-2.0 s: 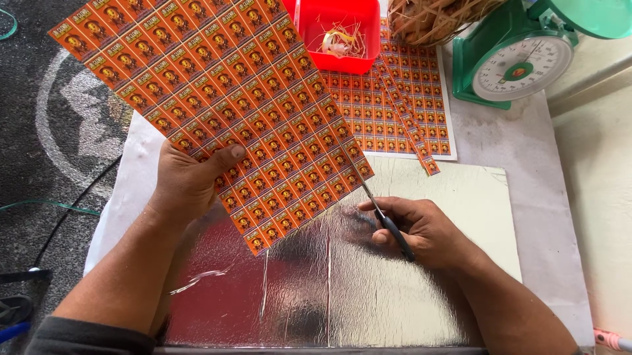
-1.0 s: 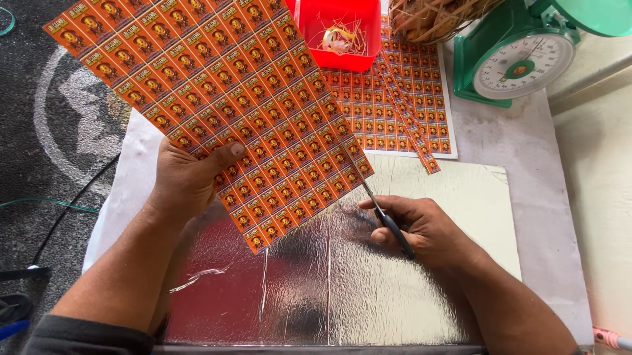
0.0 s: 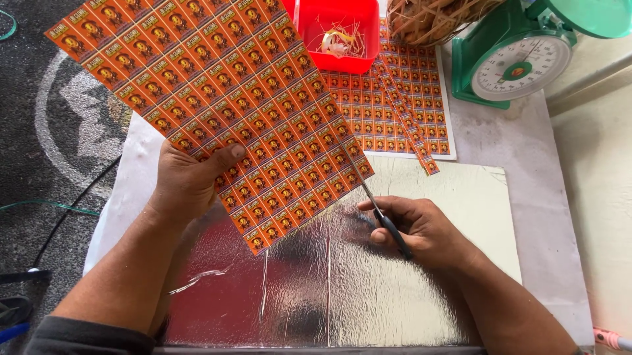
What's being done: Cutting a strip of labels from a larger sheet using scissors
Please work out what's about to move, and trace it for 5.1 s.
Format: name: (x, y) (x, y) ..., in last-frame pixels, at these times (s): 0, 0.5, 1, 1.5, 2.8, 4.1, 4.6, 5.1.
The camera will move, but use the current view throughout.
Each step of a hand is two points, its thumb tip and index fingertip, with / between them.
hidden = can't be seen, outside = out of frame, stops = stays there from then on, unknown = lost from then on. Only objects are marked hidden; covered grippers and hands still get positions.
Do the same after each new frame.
orange label sheet with trimmed edges: (234, 106) (240, 111) (239, 111) (239, 112) (243, 115) (243, 115) (247, 118) (249, 119)
left hand: (257, 149)/(244, 120) (257, 151)/(247, 119) (260, 147)/(249, 119) (262, 149)/(250, 121) (258, 154)/(249, 126) (259, 154)/(249, 126) (261, 157)/(254, 127) (258, 162)/(253, 137)

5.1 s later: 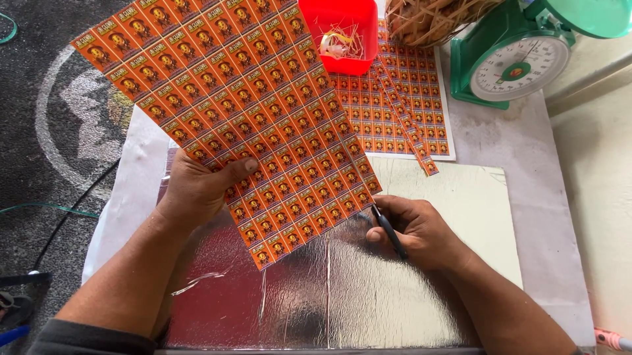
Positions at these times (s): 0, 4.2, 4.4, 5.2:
orange label sheet with trimmed edges: (249, 119) (285, 166) (283, 170) (286, 176)
black-handled scissors: (380, 216) (385, 218) (384, 222) (387, 228)
right hand: (369, 234)/(363, 206) (375, 234)/(364, 217) (375, 239)/(362, 219) (378, 247)/(365, 231)

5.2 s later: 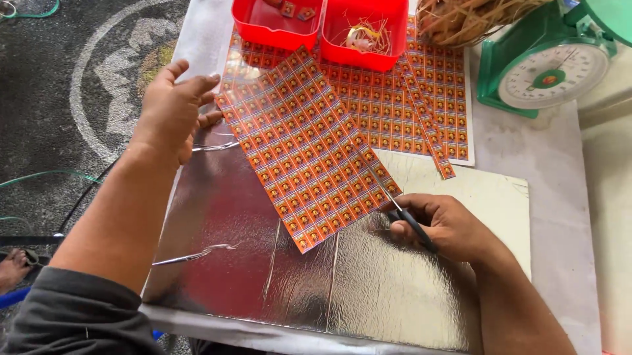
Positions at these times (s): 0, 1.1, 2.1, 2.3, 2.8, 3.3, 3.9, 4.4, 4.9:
orange label sheet with trimmed edges: (304, 150) (287, 136) (288, 136) (293, 125) (294, 112) (288, 117) stops
left hand: (214, 78)/(187, 63) (216, 94)/(214, 89) (251, 113)/(241, 95) (281, 135)/(270, 114) (277, 122)/(269, 107) (297, 133)/(282, 110) (297, 136)/(286, 105) (301, 136)/(285, 103) (305, 137)/(283, 108)

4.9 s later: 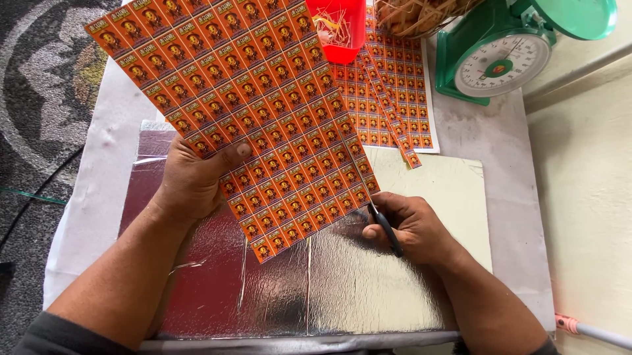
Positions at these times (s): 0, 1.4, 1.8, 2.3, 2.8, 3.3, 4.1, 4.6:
left hand: (275, 140)/(248, 109) (261, 139)/(245, 106) (262, 141)/(247, 107) (262, 141)/(246, 107) (262, 140)/(247, 106) (260, 140)/(246, 109) (268, 146)/(251, 111) (270, 147)/(254, 112)

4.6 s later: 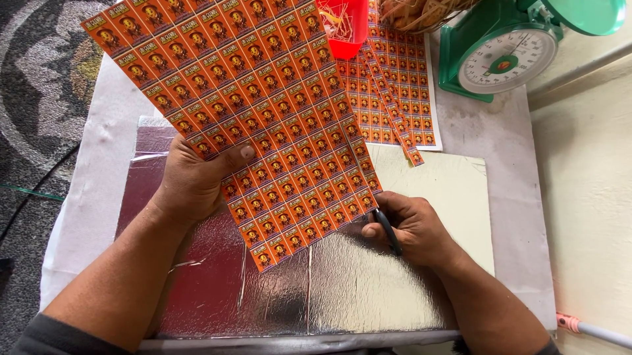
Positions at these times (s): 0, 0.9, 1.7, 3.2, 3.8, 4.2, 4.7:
left hand: (271, 145)/(253, 109) (261, 141)/(252, 114) (269, 148)/(259, 118) (269, 151)/(259, 120) stops
right hand: (361, 230)/(359, 211) (363, 228)/(365, 188) (358, 229)/(356, 197) (358, 230)/(355, 199) (358, 229)/(355, 194) stops

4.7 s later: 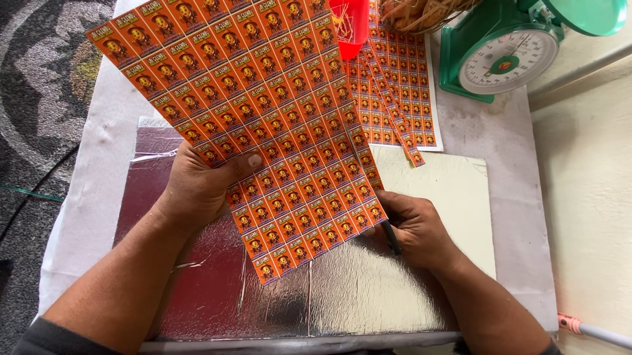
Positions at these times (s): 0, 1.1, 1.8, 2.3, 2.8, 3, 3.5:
orange label sheet with trimmed edges: (261, 129) (265, 127) (262, 131) (257, 127) (252, 115) (252, 123) (252, 128)
black-handled scissors: (386, 226) (385, 225) (376, 218) (380, 205) (374, 204) (375, 210) (376, 214)
left hand: (270, 154)/(262, 125) (270, 155)/(264, 126) (260, 160)/(255, 139) (257, 153)/(252, 128) (247, 147)/(241, 126) (250, 146)/(244, 128) (239, 144)/(236, 123)
right hand: (359, 228)/(356, 194) (358, 228)/(357, 190) (355, 223)/(354, 192) (361, 215)/(358, 178) (357, 211)/(355, 178) (356, 213)/(353, 176) (354, 219)/(352, 183)

